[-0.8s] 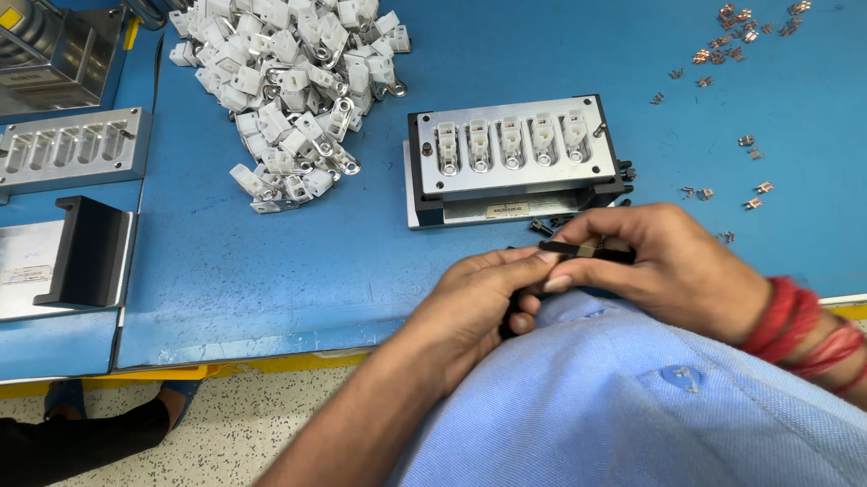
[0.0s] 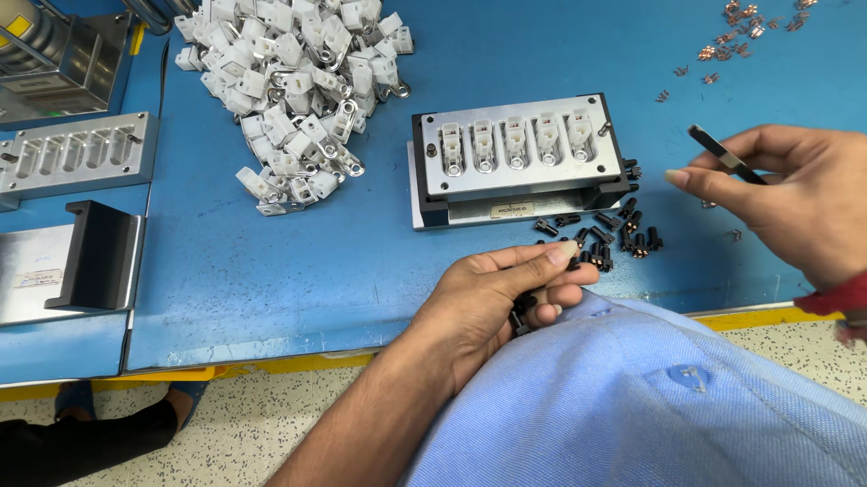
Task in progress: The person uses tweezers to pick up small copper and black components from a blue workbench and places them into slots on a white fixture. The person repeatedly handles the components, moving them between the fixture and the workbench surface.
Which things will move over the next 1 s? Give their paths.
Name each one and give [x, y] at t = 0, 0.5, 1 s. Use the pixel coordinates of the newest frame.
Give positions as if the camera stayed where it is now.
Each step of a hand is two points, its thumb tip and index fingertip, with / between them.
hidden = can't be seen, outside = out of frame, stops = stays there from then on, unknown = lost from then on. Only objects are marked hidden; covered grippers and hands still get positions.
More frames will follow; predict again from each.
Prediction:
black tweezers: [727, 158] [621, 237] [577, 236]
left hand: [559, 253]/[574, 261] [562, 252]/[574, 270] [533, 247]/[566, 279]
right hand: [678, 186]/[696, 173] [602, 262]/[583, 237] [557, 257]/[533, 228]

